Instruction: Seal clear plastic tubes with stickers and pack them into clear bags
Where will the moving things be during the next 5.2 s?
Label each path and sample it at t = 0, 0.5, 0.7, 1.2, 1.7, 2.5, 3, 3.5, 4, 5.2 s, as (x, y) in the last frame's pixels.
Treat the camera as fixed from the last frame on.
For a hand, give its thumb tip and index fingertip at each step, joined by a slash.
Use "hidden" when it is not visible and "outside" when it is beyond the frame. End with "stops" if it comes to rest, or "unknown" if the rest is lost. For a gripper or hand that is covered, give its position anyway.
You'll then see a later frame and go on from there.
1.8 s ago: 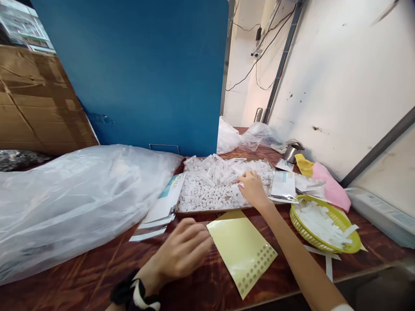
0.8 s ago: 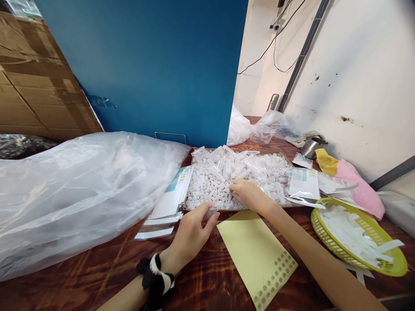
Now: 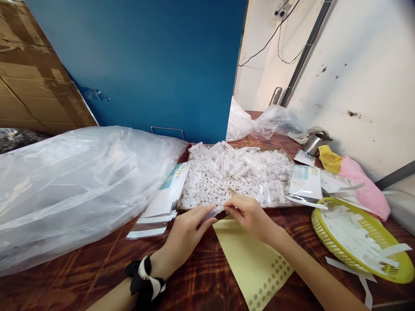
clear plastic tube: (216, 212) (216, 213) (208, 212) (212, 212) (217, 211) (215, 215) (219, 214) hidden hidden (202, 198)
clear plastic tube: hidden hidden hidden hidden hidden hidden hidden hidden (209, 192) (218, 205)
left hand: (214, 219)/(217, 211) (214, 218)/(217, 209) (215, 218)/(216, 206) (213, 215)/(217, 206) (213, 217)/(216, 211) (214, 218)/(218, 212) (213, 218)/(220, 211) (208, 207)/(210, 194) (203, 199)/(205, 192) (210, 212)/(215, 207)
right hand: (226, 209)/(223, 214) (226, 205)/(225, 209) (253, 188)/(252, 190) (233, 202)/(230, 194) (221, 212)/(222, 215) (220, 221)/(218, 217) (219, 208)/(226, 226) (217, 174)/(218, 174) (225, 180)/(223, 182) (230, 203)/(227, 204)

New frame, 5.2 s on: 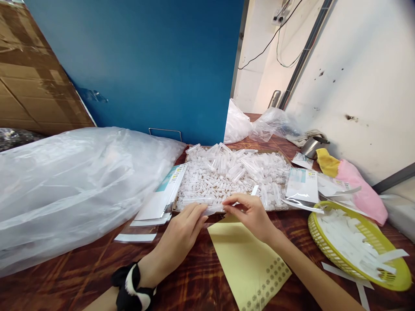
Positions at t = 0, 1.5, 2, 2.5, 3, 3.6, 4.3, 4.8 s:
clear plastic tube: (213, 208) (207, 210) (211, 209) (212, 216) (212, 220) (225, 233) hidden hidden
left hand: (204, 215)/(210, 210) (204, 216)/(208, 212) (204, 216)/(209, 211) (204, 221)/(211, 212) (207, 224)/(213, 224) (219, 240)/(218, 235) outside outside
right hand: (225, 206)/(222, 207) (244, 185)/(242, 184) (220, 210)/(217, 203) (216, 215)/(218, 222) (216, 228)/(215, 222) (218, 237)/(228, 239) (255, 266)/(252, 264) (271, 270)/(266, 270)

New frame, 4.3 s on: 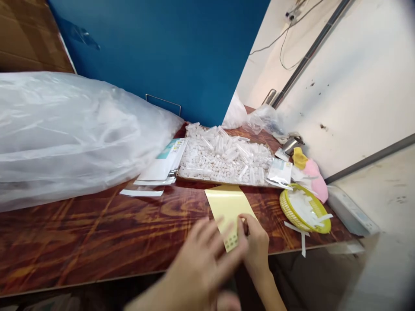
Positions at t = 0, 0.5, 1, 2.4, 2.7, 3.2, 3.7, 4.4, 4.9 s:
clear plastic tube: (193, 173) (193, 173) (193, 173) (193, 173) (193, 173) (193, 173) (193, 173) (206, 163) (201, 216)
clear plastic tube: hidden hidden hidden (232, 197) (232, 203) (235, 203) (235, 205) (233, 195) (209, 212)
left hand: (227, 265)/(239, 241) outside unknown
right hand: (241, 218)/(237, 218) (252, 219)/(248, 220) (251, 218)/(247, 223) (247, 222)/(245, 227) (250, 214)/(250, 219) (243, 201)/(243, 207) (244, 202)/(241, 208) (248, 199)/(242, 197) (221, 231)/(221, 220)

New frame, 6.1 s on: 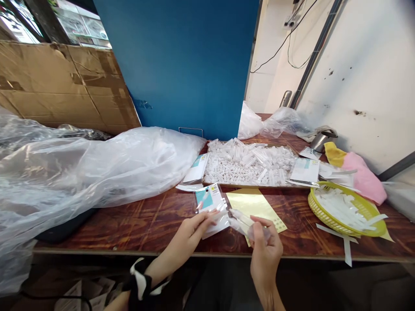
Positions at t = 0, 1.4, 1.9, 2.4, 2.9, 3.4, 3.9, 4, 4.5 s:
clear bag with teal and white card: (211, 209) (232, 210) (245, 214) (244, 200) (330, 167) (320, 159) stops
clear plastic tube: hidden hidden hidden hidden hidden hidden (226, 163) (222, 170) (222, 170)
left hand: (211, 222)/(218, 227) (258, 244)/(272, 227) unknown

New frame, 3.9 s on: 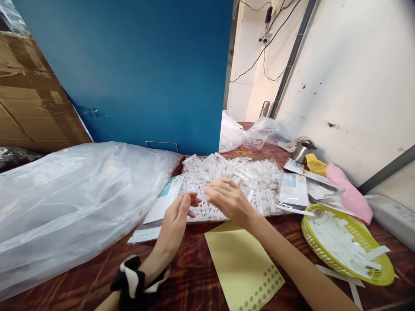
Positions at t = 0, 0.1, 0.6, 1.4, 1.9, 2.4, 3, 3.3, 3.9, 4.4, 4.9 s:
clear plastic tube: (204, 195) (197, 210) (199, 204) (201, 214) (210, 216) (211, 219) (203, 219) (204, 218) (211, 218) (212, 219) (209, 222)
left hand: (193, 199)/(201, 203) (198, 199)/(210, 206) (196, 207)/(201, 200) (202, 217)/(206, 209) (203, 222)/(208, 214) (205, 227)/(209, 218) (205, 223)/(206, 214) (206, 222)/(206, 213) (206, 225)/(210, 215) (206, 226)/(209, 222) (209, 223)/(208, 229)
right hand: (211, 197)/(204, 196) (205, 217)/(198, 218) (232, 200)/(234, 199) (226, 199)/(223, 198) (219, 213)/(216, 214) (218, 216)/(217, 220) (238, 199)/(235, 197) (224, 205)/(222, 203) (215, 220)/(215, 219) (212, 221)/(216, 227) (213, 227)/(212, 223)

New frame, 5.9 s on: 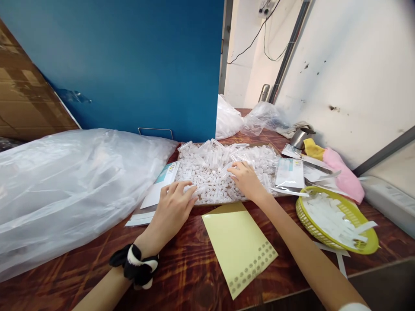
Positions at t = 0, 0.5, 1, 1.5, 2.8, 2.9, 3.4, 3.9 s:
clear plastic tube: hidden hidden (204, 190) (200, 190) (210, 201) (211, 202) (207, 200) (209, 197)
left hand: (196, 195)/(199, 189) (198, 198)/(203, 193) (202, 198)/(203, 192) (194, 194)/(196, 188) (206, 208)/(209, 200) (207, 208)/(210, 200) (203, 206)/(206, 199) (203, 204)/(206, 196)
right hand: (233, 175)/(228, 173) (230, 174)/(226, 175) (208, 189)/(207, 191) (208, 187)/(209, 189) (222, 187)/(222, 193) (230, 177)/(230, 181) (228, 172)/(229, 173) (216, 197)/(216, 193)

